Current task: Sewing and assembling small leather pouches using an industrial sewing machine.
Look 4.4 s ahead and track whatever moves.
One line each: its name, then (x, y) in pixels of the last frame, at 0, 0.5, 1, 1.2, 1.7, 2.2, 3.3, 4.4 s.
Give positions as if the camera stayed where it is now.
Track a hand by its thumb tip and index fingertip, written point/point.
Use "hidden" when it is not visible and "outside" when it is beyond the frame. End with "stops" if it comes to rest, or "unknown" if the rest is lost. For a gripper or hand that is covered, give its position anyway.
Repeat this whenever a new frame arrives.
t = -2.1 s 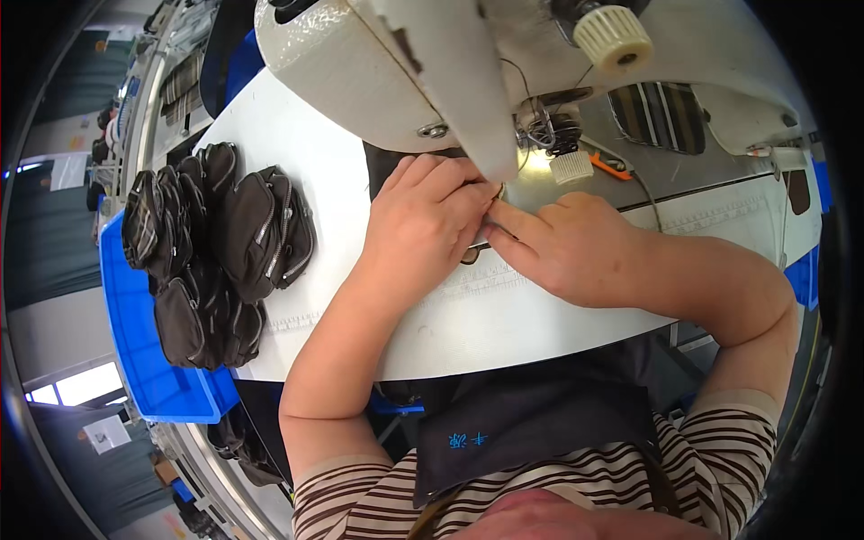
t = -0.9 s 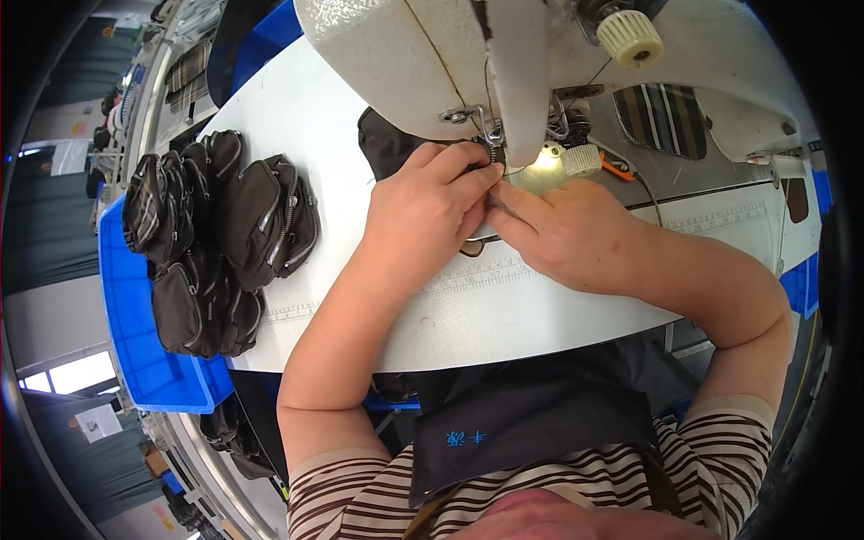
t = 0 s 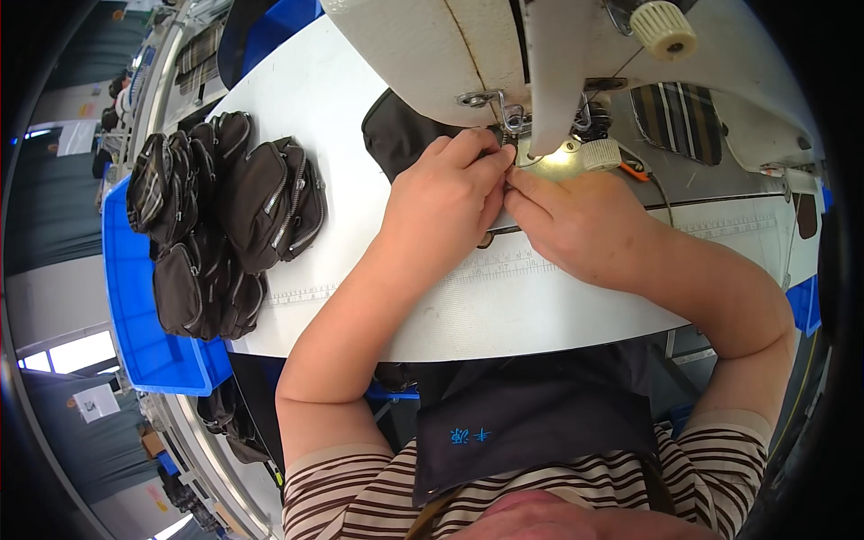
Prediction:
dark brown zippered pouch: (402, 140) (403, 126) (437, 144) (420, 118) (421, 133) (399, 136) (406, 146) (403, 144)
left hand: (494, 180)/(512, 153) (492, 165)/(496, 140) (454, 167)/(454, 142) (446, 163)/(471, 148) (479, 192)/(502, 169) (487, 175)/(503, 153) (502, 185)/(520, 152) (496, 174)/(512, 151)
right hand: (539, 221)/(527, 204) (544, 217)/(535, 200) (538, 208)/(514, 183) (541, 213)/(517, 191) (546, 218)/(538, 205) (546, 218)/(539, 207) (543, 222)/(540, 213) (541, 225)/(537, 214)

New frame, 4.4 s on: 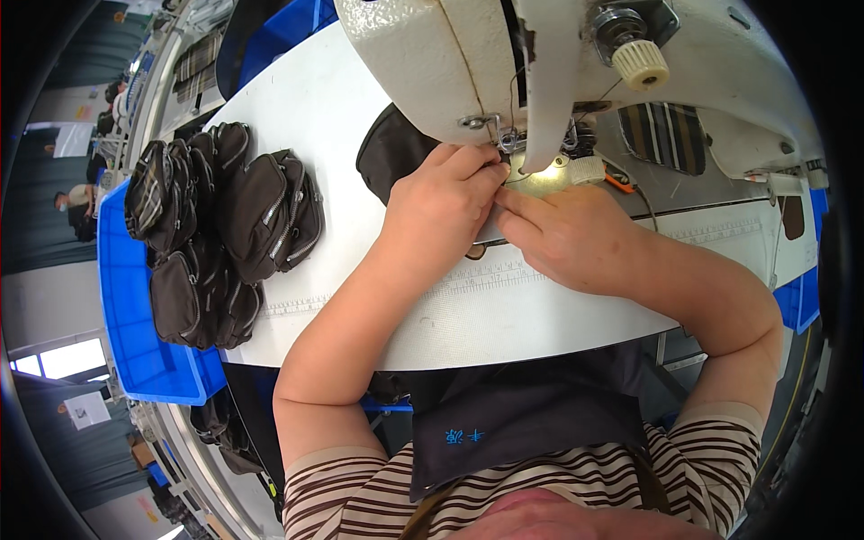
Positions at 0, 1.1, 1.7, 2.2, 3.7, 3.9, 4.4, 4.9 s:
dark brown zippered pouch: (400, 159) (403, 168) (455, 191) (440, 174) (472, 183) (456, 184) (419, 172) (418, 172)
left hand: (488, 188)/(503, 167) (499, 199)/(507, 173) (454, 181)/(475, 162) (465, 229)/(479, 217) (476, 191)/(478, 177) (485, 214)/(495, 197) (489, 217)/(504, 199) (490, 225)/(508, 197)
right hand: (531, 237)/(526, 227) (538, 223)/(532, 210) (542, 214)/(539, 207) (526, 252)/(505, 235) (522, 264)/(514, 250) (525, 267)/(524, 256) (529, 267)/(529, 255) (536, 269)/(532, 249)

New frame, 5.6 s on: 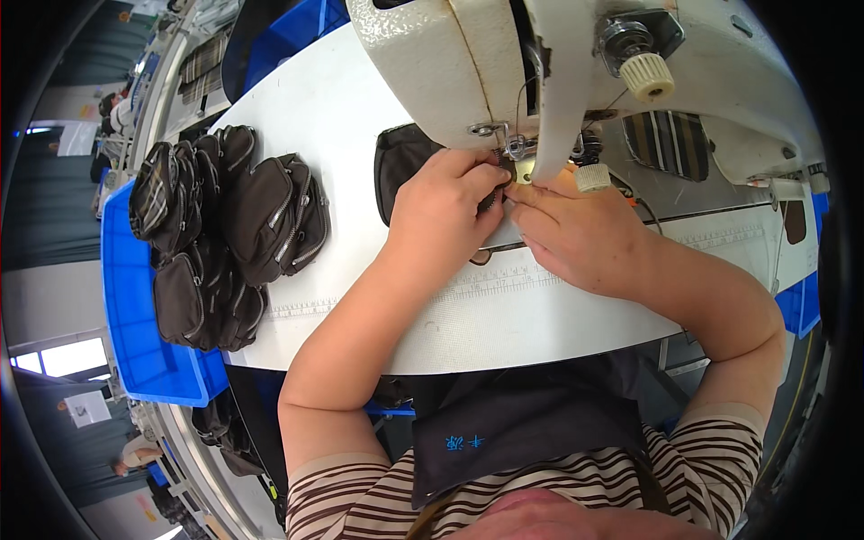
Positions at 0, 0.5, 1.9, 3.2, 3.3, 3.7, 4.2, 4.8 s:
dark brown zippered pouch: (410, 165) (410, 161) (451, 172) (398, 166) (399, 167) (389, 156) (385, 167) (390, 161)
left hand: (492, 198)/(500, 173) (496, 195)/(503, 176) (483, 186)/(479, 160) (472, 195)/(477, 173) (472, 198)/(481, 176) (482, 183)/(493, 166) (488, 181)/(491, 172) (483, 200)/(504, 181)

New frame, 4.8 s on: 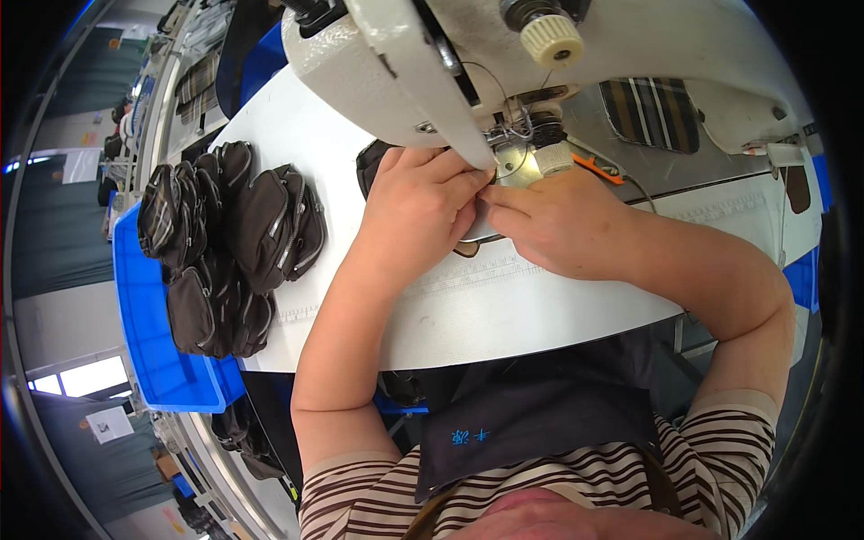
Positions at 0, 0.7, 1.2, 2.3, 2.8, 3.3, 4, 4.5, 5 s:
dark brown zippered pouch: (374, 165) (392, 170) (383, 174) (391, 171) (426, 168) (456, 207) (461, 222) (469, 223) (479, 227)
left hand: (468, 194)/(487, 173) (477, 199)/(492, 165) (471, 188)/(484, 163) (485, 219)/(486, 167) (447, 212)/(457, 190) (470, 225)/(470, 198) (474, 187)/(467, 172) (468, 187)/(478, 165) (479, 195)/(490, 167)
right hand: (516, 236)/(512, 219) (527, 225)/(524, 215) (523, 223)/(521, 211) (525, 211)/(524, 203) (525, 209)/(522, 199) (532, 214)/(514, 199) (523, 227)/(504, 213) (527, 236)/(507, 223) (530, 249)/(526, 241)

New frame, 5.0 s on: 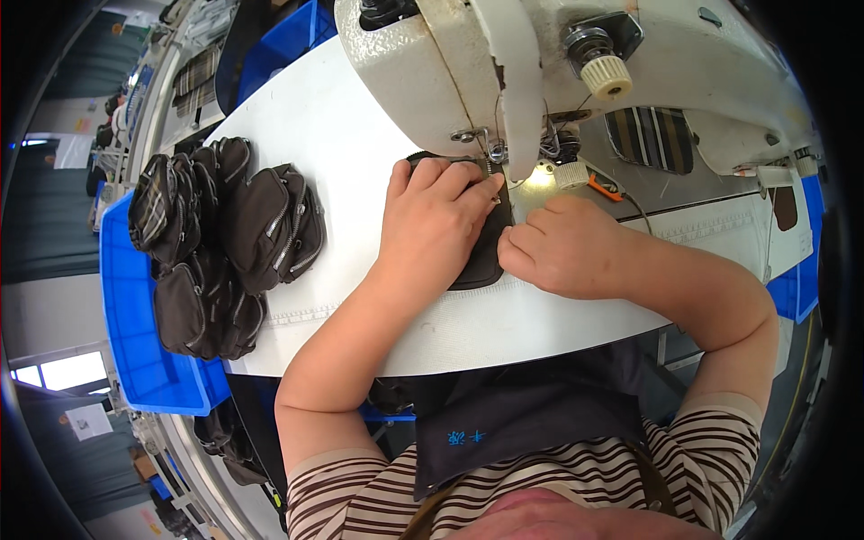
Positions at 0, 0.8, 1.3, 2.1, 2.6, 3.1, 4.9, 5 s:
dark brown zippered pouch: (481, 236) (481, 223) (462, 181) (462, 179) (449, 173) (444, 163) (406, 283) (416, 276)
left hand: (482, 205)/(494, 179) (489, 194)/(489, 164) (472, 235)/(469, 213) (471, 251)/(496, 198) (471, 241)/(497, 185) (467, 226)/(494, 173) (389, 266)/(375, 245) (378, 273)/(364, 255)
right hand: (529, 259)/(526, 252) (534, 239)/(529, 231) (534, 194)/(535, 184) (535, 223)/(526, 213) (541, 227)/(522, 205) (544, 219)/(510, 188) unknown

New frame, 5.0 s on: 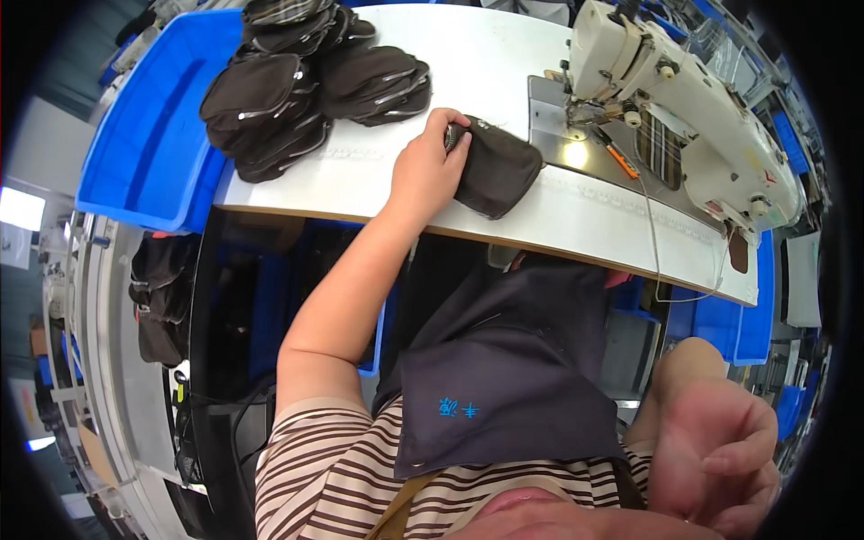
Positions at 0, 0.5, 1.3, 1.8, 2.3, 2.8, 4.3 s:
dark brown zippered pouch: (495, 166) (483, 160) (469, 181) (512, 198) (504, 308) (509, 307) (511, 310)
left hand: (469, 148)/(463, 133) (432, 149)/(407, 106) (413, 187)/(394, 145) (413, 216)/(414, 187) (494, 272)/(477, 269) (502, 292)/(475, 273) (500, 290)/(497, 294)
right hand: (691, 490)/(748, 437) (544, 212)/(531, 212) (524, 204)/(522, 209) (541, 222)/(543, 219) (522, 272)/(519, 277) (522, 273)/(518, 279) (533, 265)/(531, 274)

